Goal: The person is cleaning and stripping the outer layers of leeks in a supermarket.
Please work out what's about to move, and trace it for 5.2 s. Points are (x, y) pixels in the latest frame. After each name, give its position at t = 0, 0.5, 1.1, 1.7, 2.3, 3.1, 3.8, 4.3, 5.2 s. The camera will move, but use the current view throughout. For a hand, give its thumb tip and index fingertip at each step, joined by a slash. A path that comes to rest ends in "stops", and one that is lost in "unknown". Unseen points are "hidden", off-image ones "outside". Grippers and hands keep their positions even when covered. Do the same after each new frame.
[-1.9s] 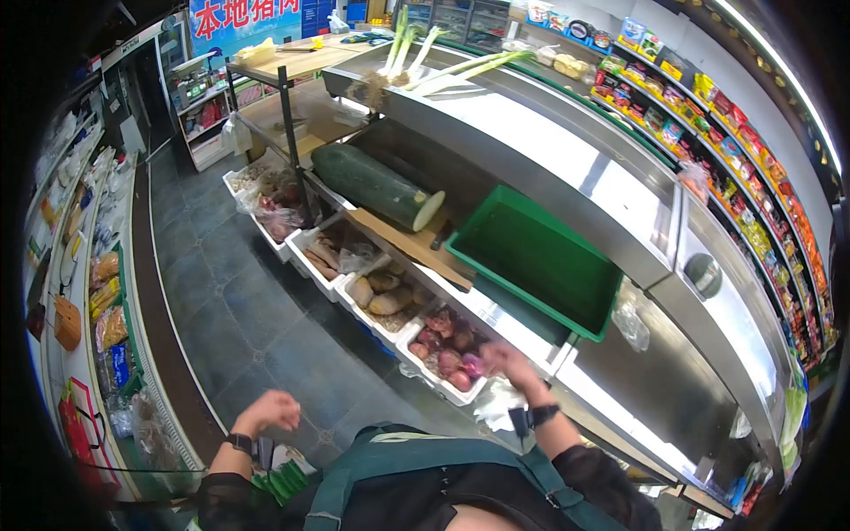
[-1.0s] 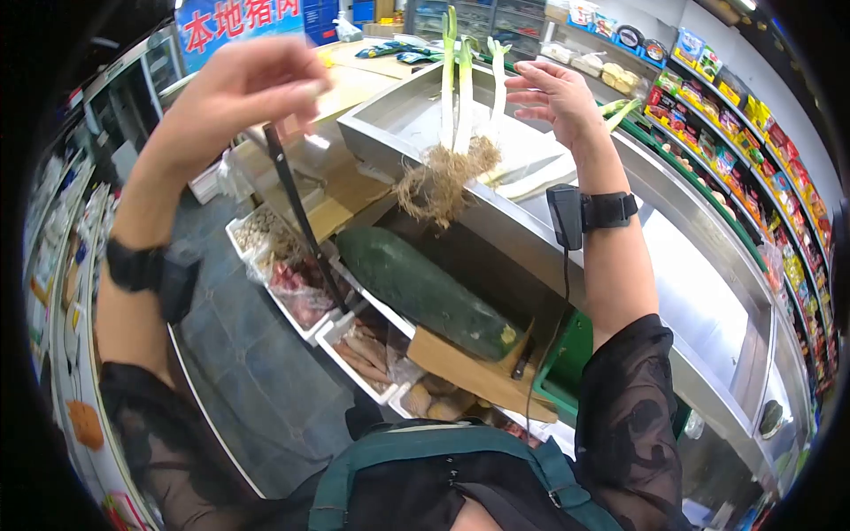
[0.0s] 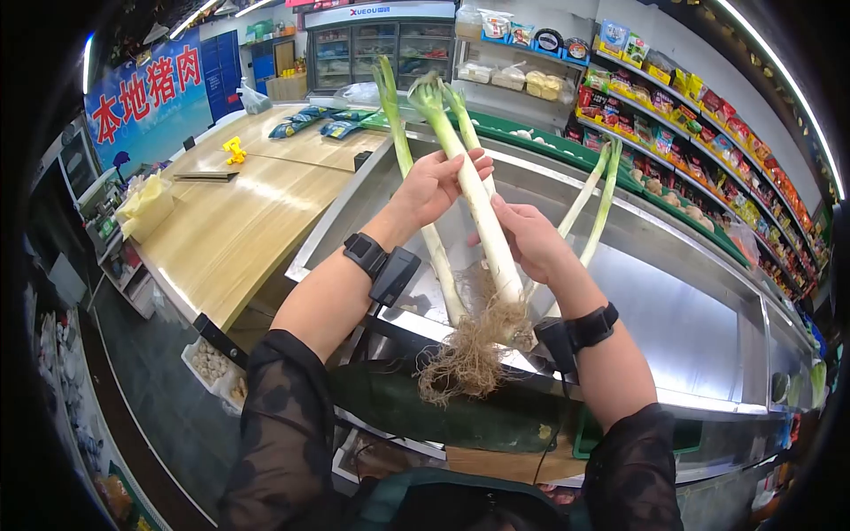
thick leek with roots: (478, 206) (460, 188) (497, 167) (611, 200) (513, 168) (472, 161) (483, 163) (478, 172) (439, 149)
bunch of leek leaves and peelings: hidden hidden (405, 117) (500, 214) (429, 232) stops
left hand: (461, 155)/(472, 150) (376, 96)/(399, 104) (418, 118)/(432, 124) (503, 237)/(512, 248) (458, 133)/(477, 129) (432, 123)/(439, 122) (435, 128)/(438, 132) (436, 130)/(429, 135) (381, 106)/(391, 115)
right hand: (486, 211)/(480, 217) (469, 247)/(472, 239) (491, 208)/(494, 209) (625, 168)/(603, 182) (526, 190)/(502, 209) (482, 218)/(494, 224) (500, 214)/(516, 200) (482, 220)/(490, 216) (475, 228)/(476, 221)

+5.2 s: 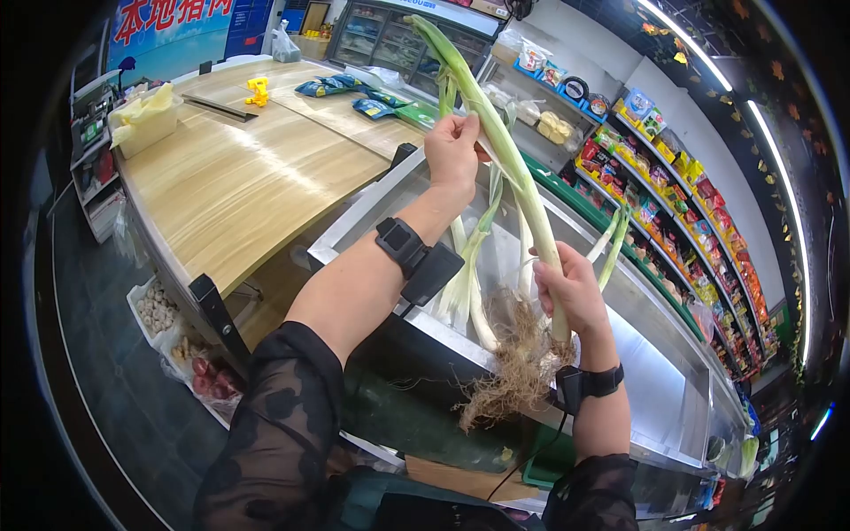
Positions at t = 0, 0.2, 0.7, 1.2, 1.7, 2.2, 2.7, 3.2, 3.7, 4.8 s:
thick leek with roots: (521, 179) (522, 181) (516, 181) (512, 186) (538, 208) (608, 226) (555, 214) (547, 206) (546, 197) (607, 236)
left hand: (476, 114)/(479, 125) (466, 109)/(482, 125) (430, 94)/(439, 103) (441, 110)/(452, 103) (533, 203)/(529, 212) (573, 198)/(579, 193) (565, 192)/(554, 184) (538, 156)/(530, 158) (528, 157)/(522, 158) (560, 240)/(556, 238)
right hand: (536, 264)/(533, 256) (540, 265)/(535, 256) (546, 274)/(541, 264) (554, 268)/(528, 269) (550, 266)/(533, 256) (613, 239)/(588, 232) (550, 239)/(542, 248) (543, 242)/(540, 252) (538, 245)/(542, 252) (620, 233)/(591, 240)

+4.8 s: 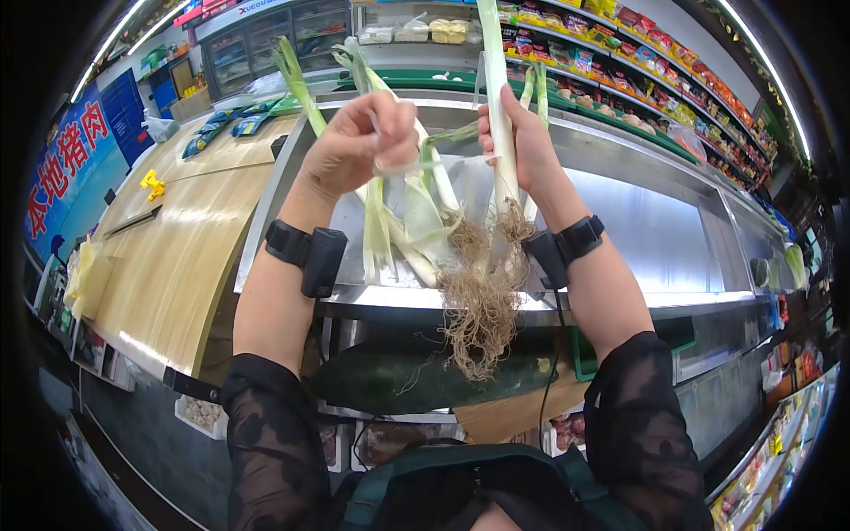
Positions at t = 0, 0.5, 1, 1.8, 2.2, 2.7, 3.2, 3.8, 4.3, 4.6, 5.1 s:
thick leek with roots: (498, 100) (494, 105) (421, 128) (425, 92) (423, 64) (410, 86) (432, 94) (516, 94) (588, 121) (573, 118) (578, 121)
bunch of leek leaves and peelings: (376, 192) (376, 192) (376, 192) (376, 192) (376, 192) (376, 192) (376, 192) (460, 168) (434, 183) (442, 129) (464, 188)
left hand: (391, 143)/(389, 143) (327, 77)/(337, 66) (431, 117)/(432, 112) (429, 121)/(428, 120) (424, 115)/(428, 122) (421, 111)/(434, 118) (437, 121)/(439, 118) (477, 155)/(482, 157) (431, 197)/(429, 201) (452, 131)/(454, 145) (468, 215)/(471, 203)
right hand: (510, 87)/(483, 113) (511, 90)/(477, 100) (445, 121)/(417, 139) (432, 121)/(424, 129) (438, 126)/(435, 107) (441, 123)/(441, 94) (458, 114)/(454, 97) (513, 83)/(509, 76) (604, 85)/(602, 82) (586, 80)/(587, 73) (581, 80)/(600, 71)

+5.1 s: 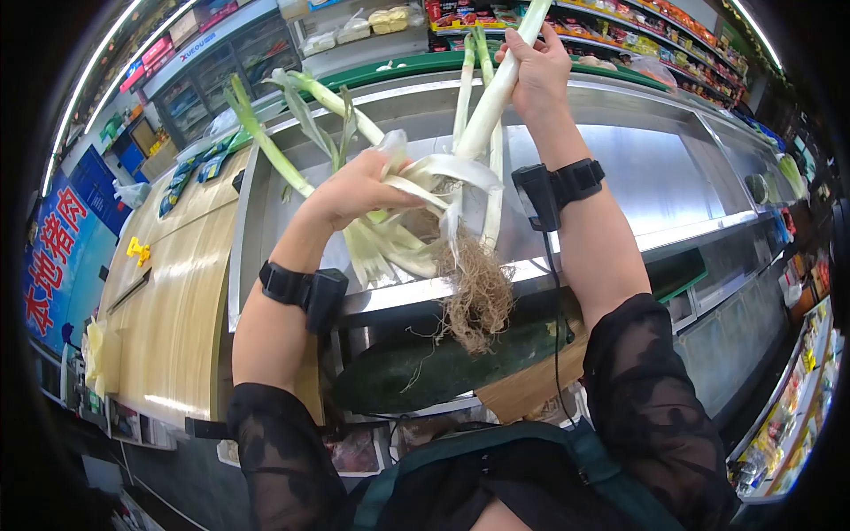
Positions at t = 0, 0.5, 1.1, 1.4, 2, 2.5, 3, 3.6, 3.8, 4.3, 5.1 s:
thick leek with roots: (509, 73) (520, 71) (547, 78) (589, 78) (509, 83) (486, 80) (376, 133) (289, 102) stops
curved leek with roots: (368, 129) (368, 129) (368, 129) (368, 129) (368, 129) (368, 129) (368, 129) (364, 157) (354, 128) (264, 87) (255, 137)
bunch of leek leaves and peelings: (412, 175) (382, 140) (412, 189) (352, 164) (405, 171) (354, 169) (284, 125) (345, 160) (331, 152) (235, 145) (232, 153)
left hand: (422, 201)/(425, 188) (388, 154)/(399, 132) (423, 199)/(428, 190) (365, 178)/(374, 173) (418, 169)/(430, 156) (360, 186)/(392, 167) (288, 104)/(306, 96) (365, 150)/(349, 138) (340, 131)/(345, 125) (194, 124)/(216, 113) (182, 151)/(197, 128)
right hand: (509, 31)/(530, 16) (522, 35)/(548, 21) (571, 33)/(589, 24) (598, 50)/(632, 48) (531, 27)/(546, 16) (487, 41)/(494, 28) (401, 130)/(409, 103) (381, 175)/(375, 159) (385, 149)/(376, 140) (416, 133)/(393, 109) (386, 135)/(400, 126)

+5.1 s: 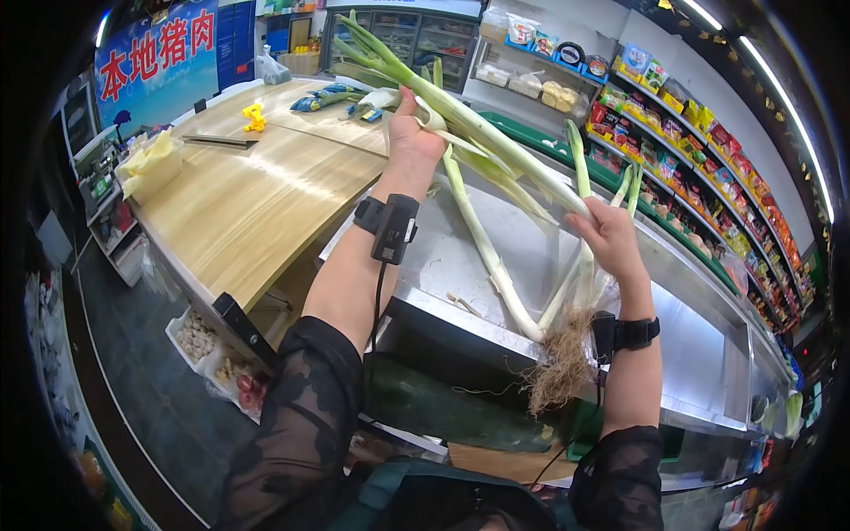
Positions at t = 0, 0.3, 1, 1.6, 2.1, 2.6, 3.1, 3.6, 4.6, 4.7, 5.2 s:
curved leek with roots: (502, 146) (504, 144) (494, 151) (691, 207) (679, 225) (681, 218) (697, 233) (649, 216) (621, 240) (619, 240) (627, 222)
bunch of leek leaves and peelings: (436, 126) (433, 125) (508, 175) (497, 158) (529, 202) (511, 171) (502, 182) (556, 220) (557, 217) (557, 219) (550, 210)
left hand: (396, 85)/(417, 79) (382, 81)/(410, 77) (502, 129)/(510, 134) (482, 98)/(482, 111) (539, 234)/(539, 215) (509, 111)/(524, 120) (537, 161)/(524, 162) (579, 260)/(572, 219) (572, 237)/(575, 230) (570, 239)/(573, 231) (562, 229)/(566, 221)
right hand: (569, 218)/(578, 218) (578, 218)/(587, 212) (554, 214)/(562, 210) (690, 196)/(659, 179) (680, 199)/(666, 198) (676, 196)/(662, 196) (697, 210)/(693, 216) (617, 180)/(627, 185) (607, 190)/(616, 186) stops

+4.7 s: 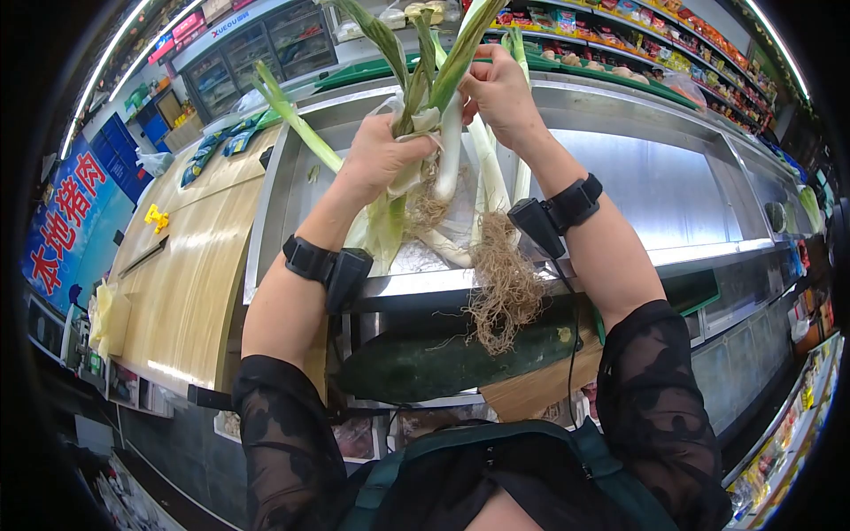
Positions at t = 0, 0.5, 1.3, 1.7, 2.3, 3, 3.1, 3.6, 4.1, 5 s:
curved leek with roots: (452, 117) (452, 91) (527, 61) (486, 77) (427, 132) (408, 127) stops
slender leek with roots: (479, 199) (479, 199) (479, 199) (479, 199) (479, 199) (472, 106) (470, 107) (540, 76) (392, 50) (274, 104)
bunch of leek leaves and peelings: (412, 133) (402, 129) (363, 141) (346, 141) (362, 145) (405, 153) (418, 166) (388, 152) (337, 134) (278, 121)
left hand: (437, 144)/(440, 134) (425, 140)/(429, 128) (361, 111)/(371, 111) (350, 92)/(349, 107) (381, 109)/(376, 115) (429, 146)/(434, 132) (443, 167)/(451, 150) (417, 132)/(414, 128) (346, 89)/(348, 95) (235, 94)/(252, 90)
right hand: (449, 72)/(465, 60) (451, 65)/(462, 55) (536, 41)/(528, 45) (479, 55)/(479, 55) (422, 128)/(434, 136) (463, 119)/(470, 131) (456, 116)/(462, 129) (545, 20)/(531, 26) (428, 83)/(431, 92) (428, 124)/(426, 90)

